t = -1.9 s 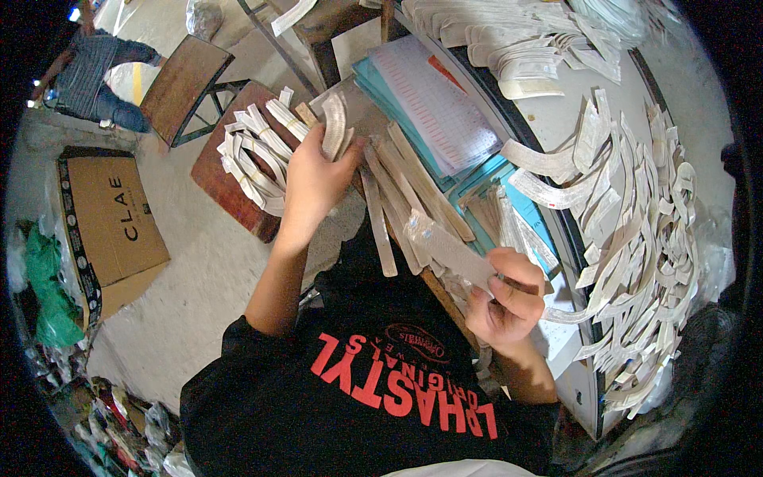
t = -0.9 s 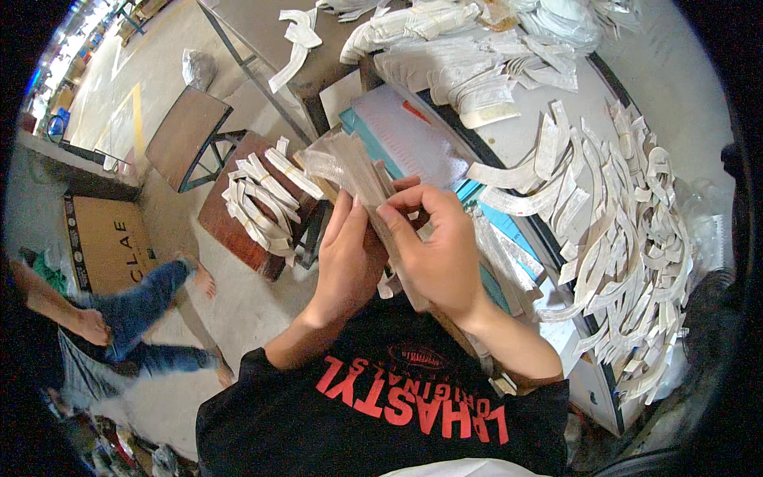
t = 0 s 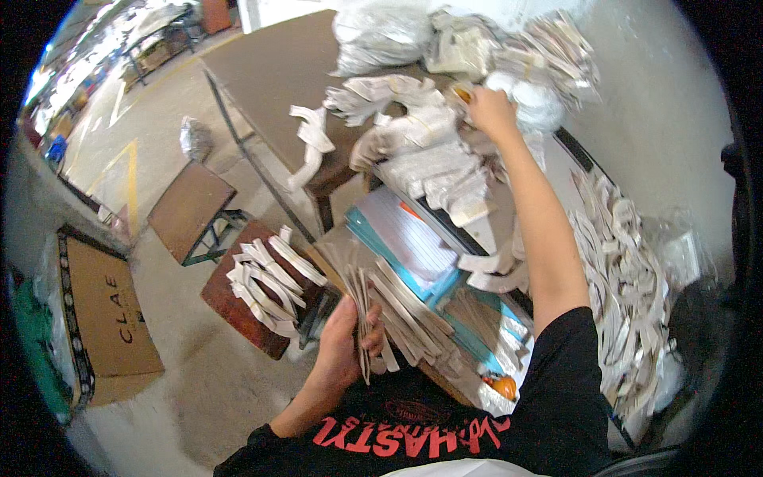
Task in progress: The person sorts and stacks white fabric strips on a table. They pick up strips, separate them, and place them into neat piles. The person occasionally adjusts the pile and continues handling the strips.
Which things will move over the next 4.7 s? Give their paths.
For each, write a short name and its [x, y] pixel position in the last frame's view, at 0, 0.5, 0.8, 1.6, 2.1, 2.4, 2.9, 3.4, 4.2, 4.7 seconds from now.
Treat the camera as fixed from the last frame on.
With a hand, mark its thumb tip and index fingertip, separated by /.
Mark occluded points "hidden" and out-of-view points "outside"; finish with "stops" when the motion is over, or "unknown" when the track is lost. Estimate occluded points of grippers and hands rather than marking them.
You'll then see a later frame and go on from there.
bundle of curved white fabric strips: [361, 316] [355, 306] [358, 304] [319, 290] [311, 284] [336, 293] [378, 294] [392, 345] [395, 299] [364, 291]
yellow rubber band: hidden hidden [493, 80] [420, 91] [402, 181] [388, 245] [366, 342] [414, 351] [387, 304] [356, 298]
left hand: [345, 297]/[369, 283] [341, 293]/[362, 283] [342, 290]/[364, 278] [304, 277]/[320, 257] [302, 271]/[322, 256] [323, 284]/[343, 265] [376, 299]/[377, 301] [400, 350]/[401, 331] [394, 297]/[394, 300] [352, 283]/[370, 286]
right hand: [469, 102]/[474, 100] [478, 95]/[484, 95] [494, 72]/[499, 74] [429, 104]/[425, 91] [366, 265]/[361, 252] [401, 261]/[382, 242] [396, 414]/[361, 371] [466, 384]/[428, 307] [400, 368]/[397, 347] [397, 344]/[398, 328]

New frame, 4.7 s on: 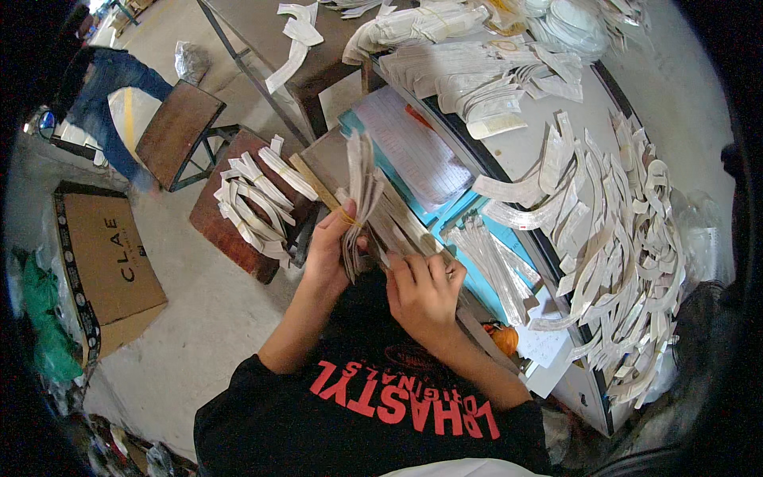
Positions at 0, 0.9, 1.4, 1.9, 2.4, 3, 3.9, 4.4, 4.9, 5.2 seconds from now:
bundle of curved white fabric strips: [358, 209] [337, 212] [356, 214] [387, 250] [334, 234] [373, 248] [233, 225] [231, 224] [232, 241] [232, 241]
yellow rubber band: [348, 217] [329, 229] [353, 237] [386, 245] [384, 246] [384, 273] hidden hidden hidden hidden
left hand: [344, 199]/[365, 204] [325, 214]/[342, 211] [349, 230]/[363, 217] [365, 228]/[382, 206] [326, 221]/[350, 206] [375, 243]/[364, 222] [257, 239]/[226, 228] [240, 231]/[228, 221] [401, 301]/[351, 236] [408, 297]/[362, 234]
right hand: [394, 274]/[395, 255] [388, 282]/[392, 256] [367, 263]/[370, 257] [396, 274]/[401, 266] [514, 295]/[496, 235] [410, 415]/[375, 330] [418, 350]/[404, 335] [415, 342]/[404, 324] [426, 333]/[408, 322] [442, 325]/[422, 320]

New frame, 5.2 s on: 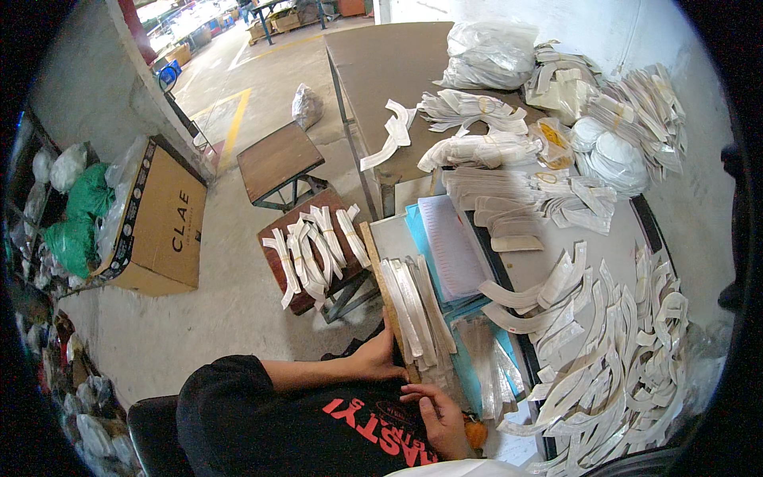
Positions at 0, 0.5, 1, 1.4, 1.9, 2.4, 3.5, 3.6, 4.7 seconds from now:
wooden-front drawer with folders and strips: [448, 320] [470, 317] [456, 347] stops
left hand: [408, 376]/[391, 308] [418, 351]/[415, 297] [299, 399]/[304, 396] [308, 392]/[311, 389] [299, 349]/[300, 347] [438, 308]/[443, 305] [404, 334]/[406, 330] [400, 334]/[402, 330] [354, 335]/[354, 340]
right hand: [422, 397]/[408, 388] [446, 404]/[435, 393] [524, 424]/[518, 412] [447, 401]/[448, 391] [431, 400]/[435, 390] [425, 374]/[438, 364] [403, 359]/[424, 344] [404, 361]/[426, 345] [428, 401]/[439, 389]

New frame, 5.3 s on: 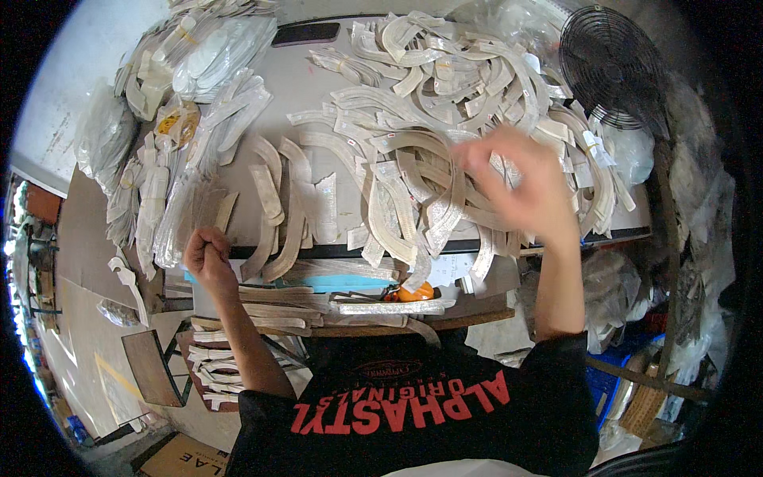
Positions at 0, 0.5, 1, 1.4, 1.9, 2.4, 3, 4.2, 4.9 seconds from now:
banded stack of straight white strips: hidden hidden hidden hidden hidden [455, 69] [455, 71] [373, 269] [383, 277]
left hand: [214, 242]/[217, 247] [216, 251]/[220, 255] [215, 249]/[220, 250] [216, 248]/[221, 249] [215, 252]/[219, 251] [216, 251]/[219, 251] [217, 251]/[221, 252] [374, 267]/[375, 231] [387, 278]/[394, 244]
right hand: [471, 157]/[461, 142] [445, 63]/[453, 56] [442, 64]/[445, 58] [448, 67]/[447, 59] [475, 70]/[461, 50] [472, 69]/[464, 55] [443, 78]/[458, 63] [403, 293]/[390, 271] [407, 299]/[405, 291]

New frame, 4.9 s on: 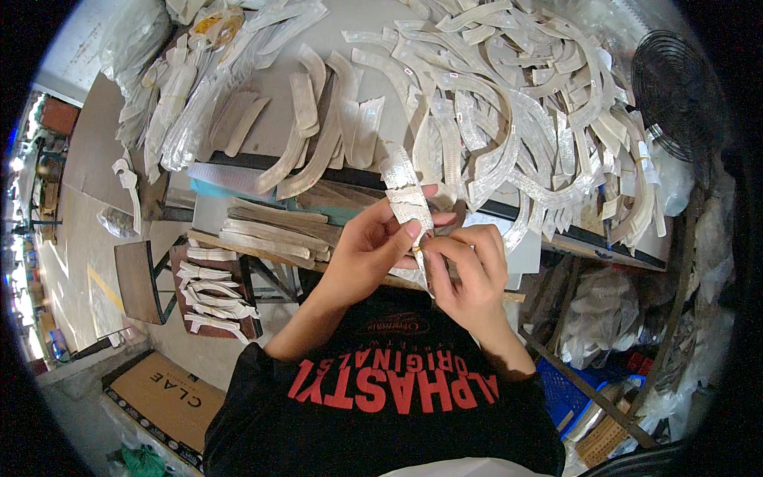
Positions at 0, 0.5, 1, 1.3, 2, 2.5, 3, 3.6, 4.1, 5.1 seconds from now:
banded stack of straight white strips: [411, 221] [421, 229] [426, 242] [426, 248] [423, 254] [419, 251] [405, 240] [412, 234] [496, 172] [548, 165]
left hand: [416, 223]/[430, 189] [426, 235]/[437, 204] [410, 242]/[426, 219] [406, 243]/[427, 221] [404, 240]/[430, 223] [404, 241]/[424, 222] [401, 231]/[415, 211] [409, 235]/[412, 216] [395, 182]/[415, 154] [430, 188]/[459, 160]
right hand: [430, 251]/[433, 241] [436, 258]/[438, 246] [429, 254]/[434, 226] [436, 251]/[440, 234] [455, 246]/[443, 220] [427, 273]/[427, 263] [427, 277]/[425, 264] [423, 275]/[431, 254] [504, 216]/[524, 191] [536, 190]/[558, 175]

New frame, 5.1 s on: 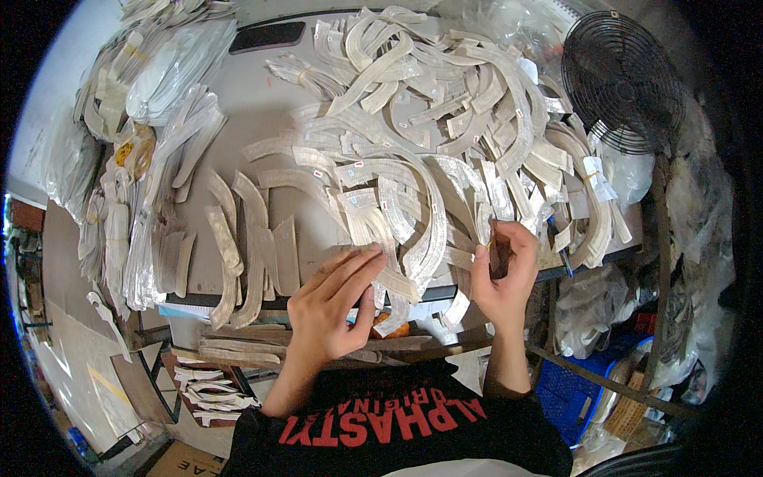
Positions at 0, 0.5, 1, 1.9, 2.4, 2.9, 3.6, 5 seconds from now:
banded stack of straight white strips: [486, 215] [485, 215] [477, 217] [308, 141] [264, 135] stops
bunch of long curved white strips: [379, 75] [379, 75] [379, 75] [379, 75] [376, 81] [374, 85] [400, 65] [392, 81]
left hand: [364, 288]/[384, 257] [373, 293]/[390, 260] [377, 301]/[390, 274] [381, 302]/[396, 275] [382, 301]/[396, 276] [379, 300]/[393, 276] [377, 303]/[394, 277] [374, 305]/[392, 279]
right hand: [477, 249]/[498, 227] [478, 251]/[496, 230] [478, 246]/[489, 227] [326, 155]/[323, 135] [357, 53]/[365, 46] [371, 70]/[375, 54] [421, 25]/[411, 14] [415, 100]/[418, 90]

